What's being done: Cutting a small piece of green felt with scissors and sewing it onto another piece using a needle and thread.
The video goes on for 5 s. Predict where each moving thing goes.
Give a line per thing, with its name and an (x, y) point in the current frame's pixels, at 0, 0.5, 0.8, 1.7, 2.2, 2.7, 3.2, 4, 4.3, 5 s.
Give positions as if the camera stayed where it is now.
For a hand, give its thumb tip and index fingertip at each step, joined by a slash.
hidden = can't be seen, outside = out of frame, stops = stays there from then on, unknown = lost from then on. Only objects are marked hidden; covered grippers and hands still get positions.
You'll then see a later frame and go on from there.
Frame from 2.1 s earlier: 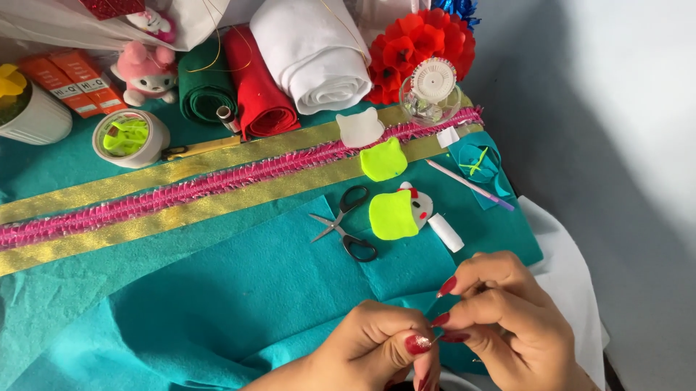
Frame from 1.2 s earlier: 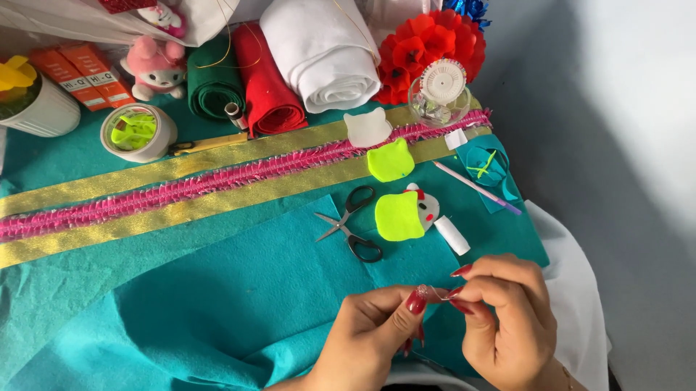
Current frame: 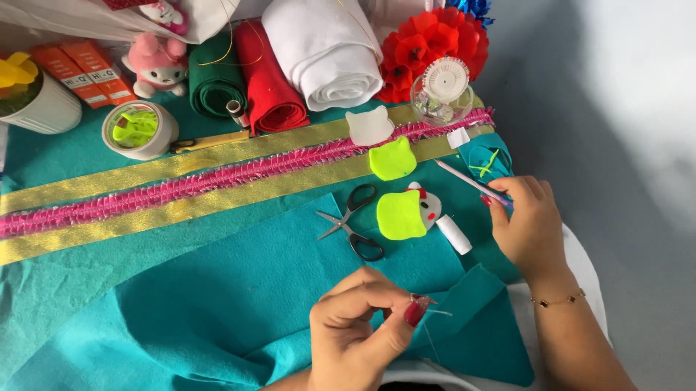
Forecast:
pink and purple pencil: (474, 184) (466, 187) (469, 183) (445, 282) (481, 192) (476, 206) stops
needle with white thread: (433, 308) (434, 305) (430, 301) (422, 281) (415, 285) (425, 288) (433, 297) (430, 293) (439, 307) (453, 334)
left hand: (422, 307)/(417, 304) (425, 308)/(417, 304) (418, 301)/(414, 295) (430, 295)/(427, 289) (398, 284)/(399, 281) (411, 291)/(410, 289) (413, 291)/(417, 291) (430, 306)/(434, 292) (432, 311)/(433, 309) (431, 323)/(480, 358)
right hand: (494, 201)/(493, 185) (489, 206)/(475, 182) (485, 203)/(474, 181) (448, 291)/(440, 277) (494, 212)/(487, 194) (443, 297)/(439, 291) (454, 316)/(466, 298) (448, 307)/(451, 310) (447, 333)/(465, 324) (497, 344)/(482, 329)

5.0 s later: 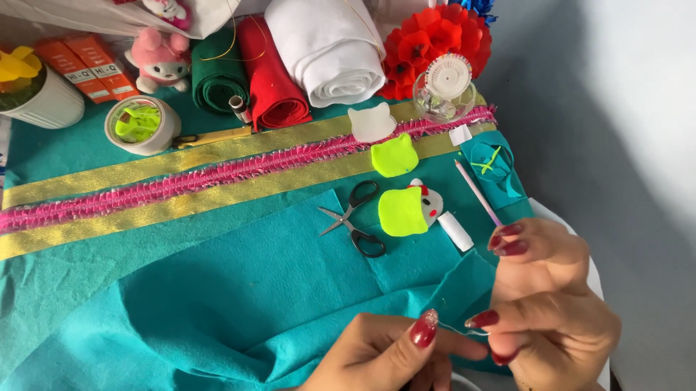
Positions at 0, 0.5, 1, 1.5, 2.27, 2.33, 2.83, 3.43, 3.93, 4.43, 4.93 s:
needle with white thread: (457, 330) (443, 320) (474, 370) (472, 373) (456, 351) (458, 353) (452, 356) (448, 356) (440, 346) (444, 351) (432, 360)
left hand: (435, 319)/(483, 355) (465, 339)/(481, 335) (473, 382)/(465, 371) outside/(468, 383) (453, 381)/(461, 357) (452, 385)/(462, 360) (450, 384)/(457, 361) (423, 377)/(450, 361) (432, 373)/(445, 351) (434, 375)/(446, 353) outside/(443, 361)
right hand: (501, 340)/(486, 325) (470, 361)/(472, 375) (503, 348)/(531, 360) (548, 341)/(505, 329) outside/(589, 371) outside/(544, 388) (508, 357)/(500, 368) (469, 380)/(453, 383) (492, 373)/(497, 355) (452, 370)/(455, 359) (423, 324)/(441, 333)

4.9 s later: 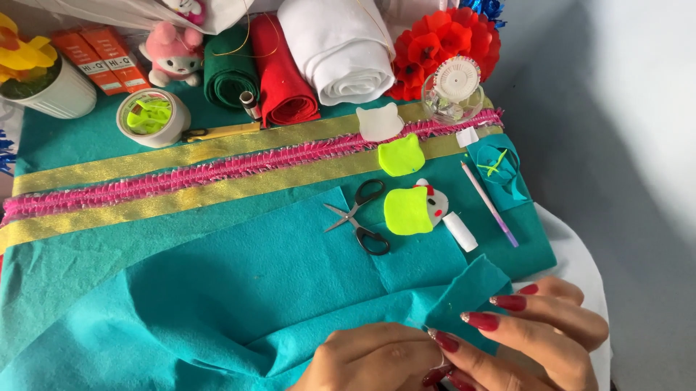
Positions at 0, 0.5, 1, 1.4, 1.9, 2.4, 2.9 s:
left hand: (444, 390)/(451, 357) (437, 383)/(446, 355) (432, 374)/(445, 354) (437, 389)/(446, 360) (437, 386)/(448, 356) (437, 384)/(443, 358) (438, 365)/(443, 346)
right hand: (431, 321)/(449, 330) (453, 355)/(443, 350) (469, 349)/(464, 339) (465, 380)/(460, 368) outside/(479, 377) (474, 386)/(465, 364) (465, 360)/(455, 360)

